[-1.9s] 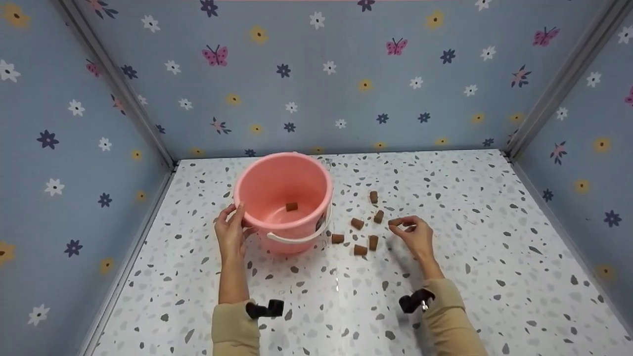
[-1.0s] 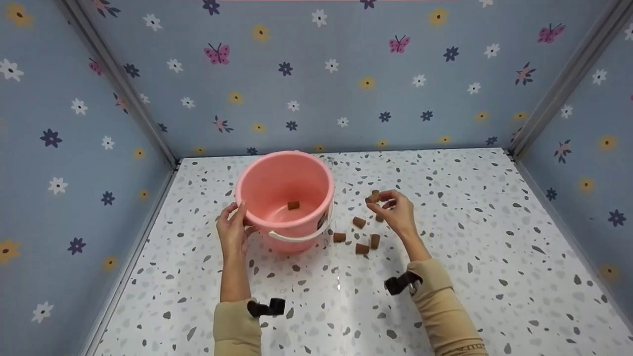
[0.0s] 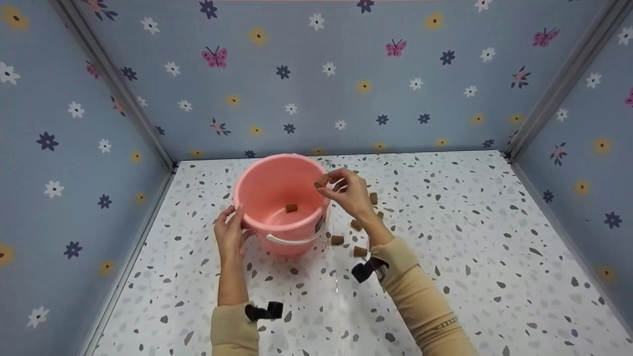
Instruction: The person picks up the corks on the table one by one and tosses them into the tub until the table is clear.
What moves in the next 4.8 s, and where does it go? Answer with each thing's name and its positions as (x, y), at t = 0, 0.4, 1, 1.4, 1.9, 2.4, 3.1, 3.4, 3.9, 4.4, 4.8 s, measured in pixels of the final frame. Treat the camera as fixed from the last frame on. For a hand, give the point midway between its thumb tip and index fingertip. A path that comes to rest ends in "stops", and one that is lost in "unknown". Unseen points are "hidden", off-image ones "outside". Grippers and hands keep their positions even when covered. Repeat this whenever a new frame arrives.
brown cork: (321, 181) (305, 182) (305, 212) stops
right hand: (316, 179) (299, 181) (288, 182) (291, 182) (303, 181) (322, 186) (345, 202) (351, 211) (361, 222) (364, 231) (364, 237)

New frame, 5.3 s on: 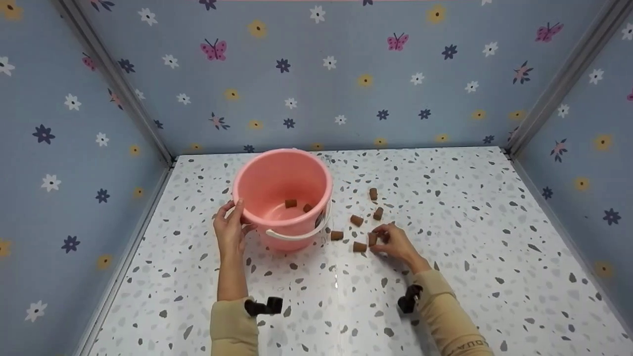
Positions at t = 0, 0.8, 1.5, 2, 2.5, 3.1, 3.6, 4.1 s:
brown cork: (372, 239) (374, 231) (363, 213) (351, 205) (335, 197) (311, 185) (300, 181) hidden
right hand: (364, 236) (366, 229) (356, 213) (345, 202) (330, 195) (304, 184) (293, 179) (293, 178)

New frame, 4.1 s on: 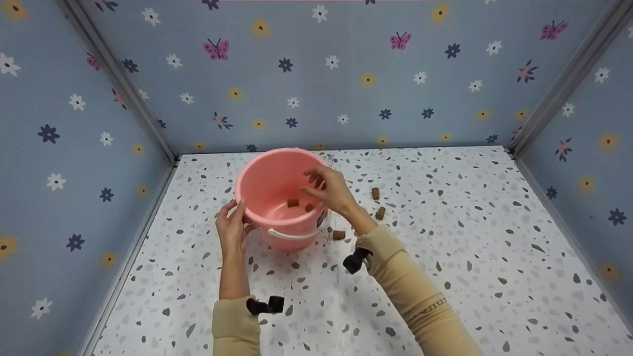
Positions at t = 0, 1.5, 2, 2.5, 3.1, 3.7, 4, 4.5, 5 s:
right hand: (295, 177) (333, 198) (349, 213) (355, 225) (354, 239) (355, 243) (356, 243) (355, 243) (355, 237)

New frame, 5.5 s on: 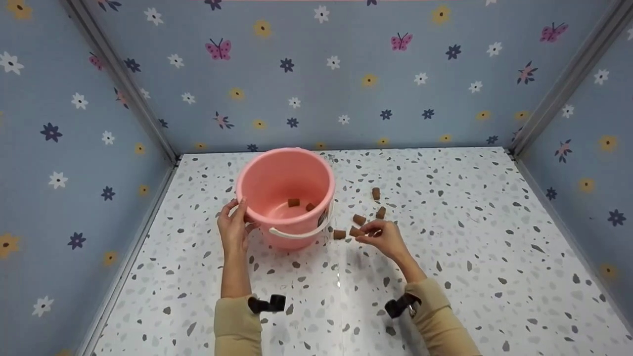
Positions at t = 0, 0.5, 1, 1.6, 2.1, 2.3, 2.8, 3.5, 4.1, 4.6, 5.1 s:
brown cork: (356, 232) (348, 224) (335, 209) (314, 189) (302, 179) (302, 176) hidden hidden hidden hidden hidden
right hand: (351, 230) (344, 222) (330, 207) (311, 187) (298, 176) (298, 174) (300, 170) (320, 162) (350, 170) (366, 185) (371, 197)

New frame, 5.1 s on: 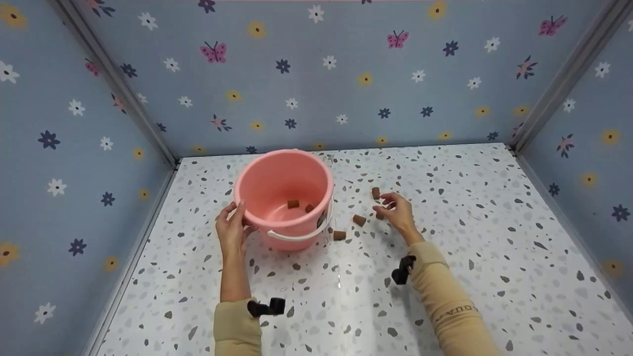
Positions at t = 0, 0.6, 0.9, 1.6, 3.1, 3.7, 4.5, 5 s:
brown cork: (380, 214) (380, 214) (380, 214) (381, 211) (371, 195) (355, 182) (322, 175) (305, 180)
right hand: (370, 197) (374, 205) (374, 207) (374, 208) (363, 191) (348, 179) (317, 173) (299, 177)

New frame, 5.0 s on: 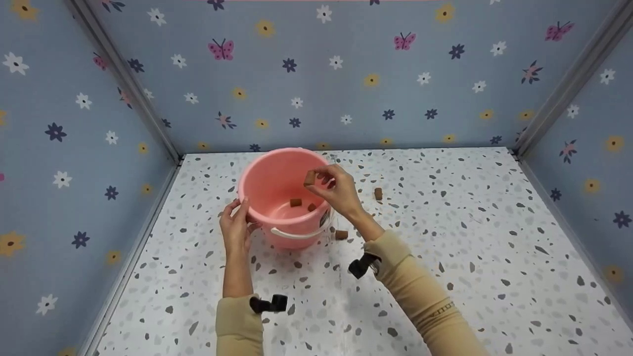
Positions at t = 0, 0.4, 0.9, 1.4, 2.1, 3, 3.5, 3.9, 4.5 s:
right hand: (304, 175) (295, 176) (299, 174) (314, 172) (338, 178) (352, 198) (355, 207) (356, 213) (357, 217)

